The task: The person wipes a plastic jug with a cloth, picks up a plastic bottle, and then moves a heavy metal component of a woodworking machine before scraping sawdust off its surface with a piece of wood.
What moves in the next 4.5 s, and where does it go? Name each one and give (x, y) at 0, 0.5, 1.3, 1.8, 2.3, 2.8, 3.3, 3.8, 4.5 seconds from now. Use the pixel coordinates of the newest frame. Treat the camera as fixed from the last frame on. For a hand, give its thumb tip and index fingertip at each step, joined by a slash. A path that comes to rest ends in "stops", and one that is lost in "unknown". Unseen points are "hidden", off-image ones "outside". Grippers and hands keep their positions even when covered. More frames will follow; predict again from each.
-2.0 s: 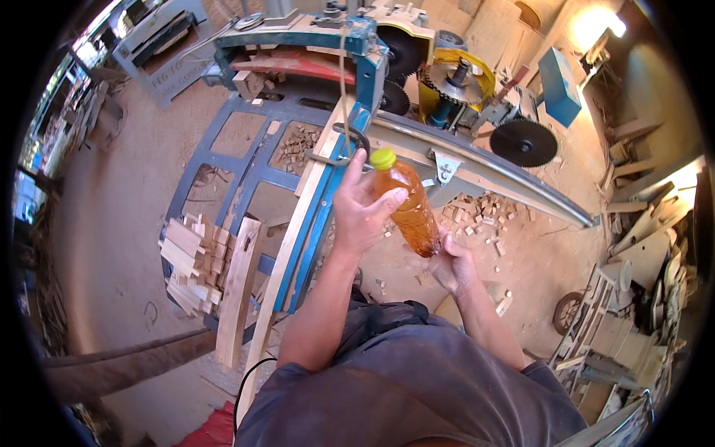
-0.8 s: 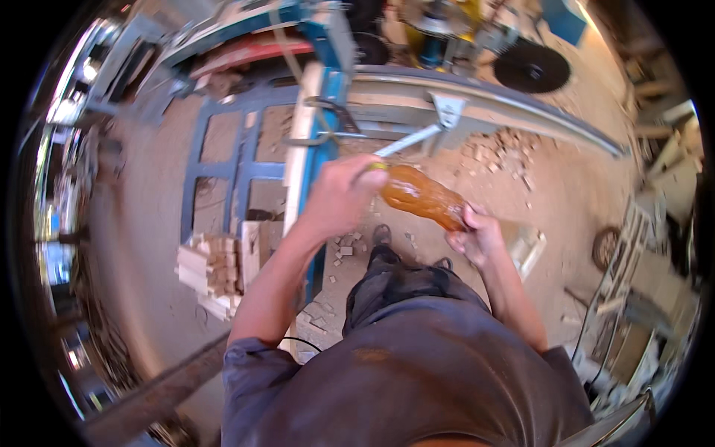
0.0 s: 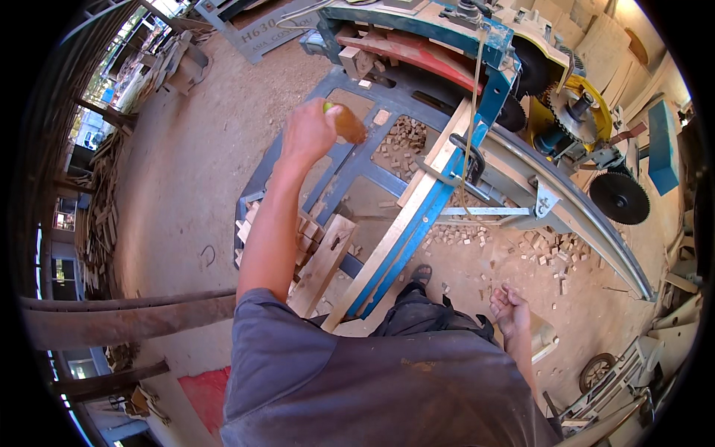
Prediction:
plastic bottle of amber liquid with yellow cap: (346, 123) (351, 136) (347, 130) (351, 130) (347, 130) (343, 129) (327, 123) (326, 130) (363, 148)
left hand: (336, 108)/(326, 108) (344, 116)/(332, 109) (341, 111)/(336, 98) (343, 111)/(335, 97) (336, 110)/(326, 95) (339, 110)/(329, 97) (321, 105)/(312, 91) (322, 111)/(311, 95) (364, 96)/(359, 79)
right hand: (511, 291)/(505, 285) (505, 292)/(501, 285) (502, 298)/(500, 292) (503, 298)/(500, 293) (503, 299)/(500, 293) (504, 299)/(501, 294) (502, 300)/(500, 294) (504, 297)/(501, 293) (507, 346)/(506, 342)

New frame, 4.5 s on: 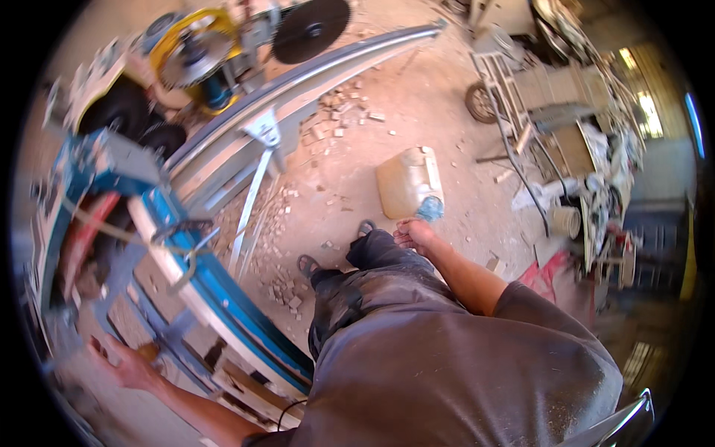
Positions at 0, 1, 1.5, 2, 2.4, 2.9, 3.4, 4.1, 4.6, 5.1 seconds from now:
yellowish plastic jug with blue-wrapped spout: (409, 184) (425, 180) (431, 180) (497, 165) (548, 110) (556, 52) (542, 29) (519, 52) (516, 63) (518, 60)
left hand: (105, 340)/(92, 339) (366, 160)/(361, 157) (379, 106)/(378, 104) (441, 40)/(441, 40) (462, 30)/(461, 30) (433, 21)/(431, 22) outside outside outside outside
right hand: (400, 226)/(396, 225) (419, 179)/(422, 179) (432, 187)/(431, 191) (506, 180)/(507, 186) (563, 125)/(564, 129) (572, 63)/(573, 66) (560, 38)/(559, 39) (525, 55)/(525, 55) (521, 63)/(521, 65) (518, 60)/(518, 64)

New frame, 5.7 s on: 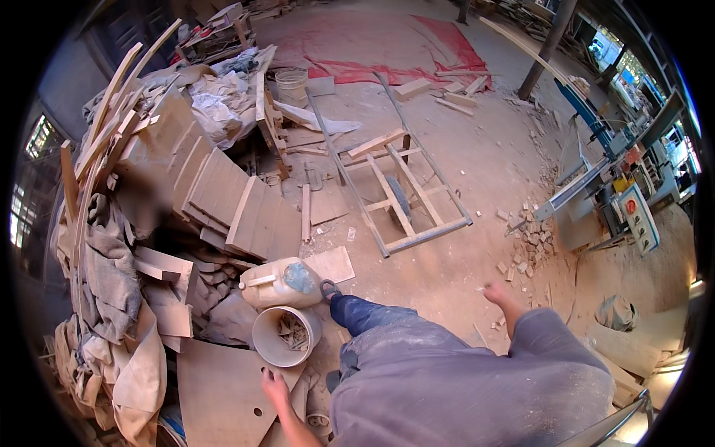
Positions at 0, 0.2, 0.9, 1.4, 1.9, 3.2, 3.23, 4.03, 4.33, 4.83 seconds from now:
left hand: (283, 372)/(276, 366) (303, 329)/(296, 320) (343, 338)/(335, 330) (325, 307)/(323, 302) (350, 310)/(350, 304) (506, 301)/(501, 291) (510, 299)/(505, 289) (597, 291)/(592, 284) (626, 282)/(623, 277) (651, 259)/(650, 258)
right hand: (489, 293)/(488, 292) (512, 343)/(514, 342) (513, 277)/(513, 273) (476, 382)/(475, 383) (470, 392)/(465, 394) (566, 422)/(567, 407) (569, 421)/(569, 406) (589, 375)/(588, 373) (640, 344)/(638, 344) (626, 352)/(625, 353)

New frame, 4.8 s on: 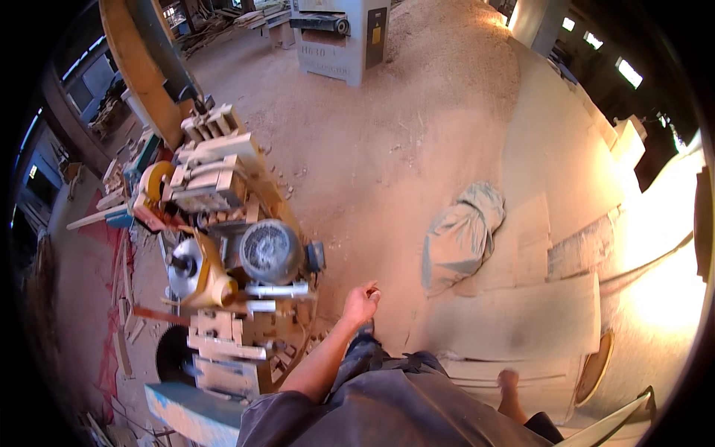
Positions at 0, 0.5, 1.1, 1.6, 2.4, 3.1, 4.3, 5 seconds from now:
left hand: (383, 295)/(381, 284) (362, 207)/(359, 204) (332, 202)/(332, 203) (340, 77)/(335, 78) (355, 14)/(352, 12) outside outside outside
right hand: (503, 372)/(502, 376) (463, 297)/(462, 301) (426, 118)/(424, 119) (450, 160)/(450, 161) (424, 72)/(423, 74) (392, 14)/(391, 15) (376, 22)/(376, 24) (392, 40)/(393, 42)

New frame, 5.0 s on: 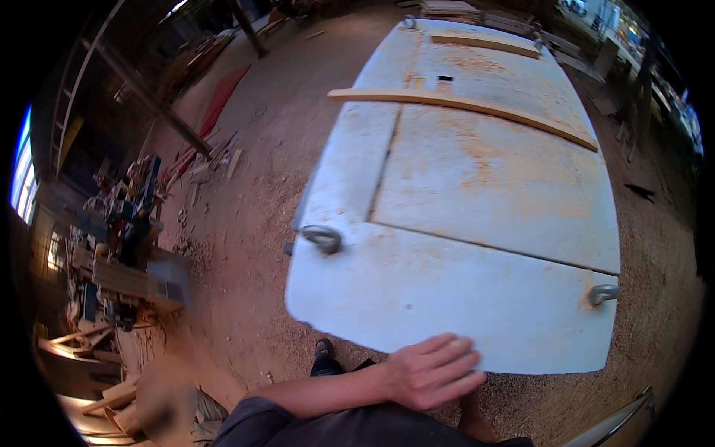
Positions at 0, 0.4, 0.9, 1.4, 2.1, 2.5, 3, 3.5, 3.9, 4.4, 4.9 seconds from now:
left hand: (464, 382)/(474, 369) (266, 361)/(266, 352) (205, 283)/(203, 276) (210, 300)/(211, 304) (236, 141)/(235, 138) (288, 106)/(293, 105) (326, 102)/(324, 105) (451, 63)/(455, 64) (488, 92)/(491, 99) (537, 123)/(539, 136) (527, 135)/(524, 144)
right hand: (467, 372)/(471, 370) (425, 371)/(427, 370) (327, 327)/(329, 324) (274, 211)/(278, 205) (326, 99)/(335, 94) (383, 70)/(393, 71) (406, 93)/(406, 96) (399, 78)/(402, 90) (366, 90)/(369, 100) (374, 51)/(370, 62) (376, 39)/(370, 45)

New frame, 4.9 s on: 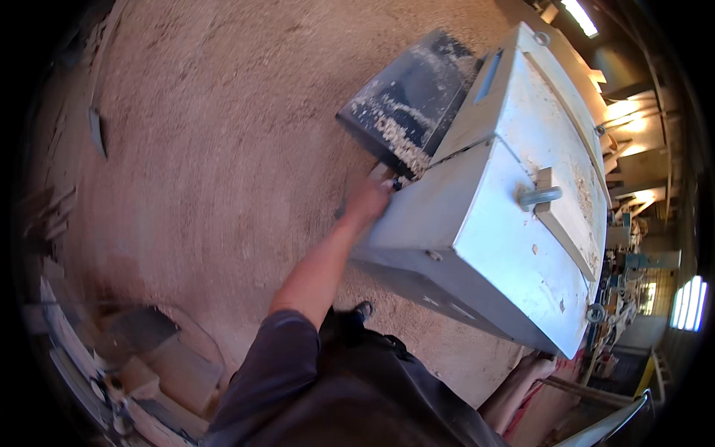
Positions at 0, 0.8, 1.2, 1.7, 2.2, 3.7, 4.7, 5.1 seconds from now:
dark metal handwheel with crank handle: (557, 166) (557, 166) (557, 166) (557, 166) (557, 166) (556, 163) (546, 154) (538, 148)
left hand: (391, 186)/(386, 186) (320, 222)/(314, 213) (470, 328)/(469, 310) (536, 335)/(550, 338) (483, 354)/(467, 346) (553, 271)/(554, 280) (541, 208)/(537, 213) (540, 207)/(538, 210)
right hand: (557, 350)/(558, 340) (541, 345)/(545, 332) (527, 368)/(529, 352) (450, 389)/(449, 387) (522, 317)/(521, 319) (536, 163)/(533, 158) (530, 146)/(524, 139) (519, 146)/(511, 140)

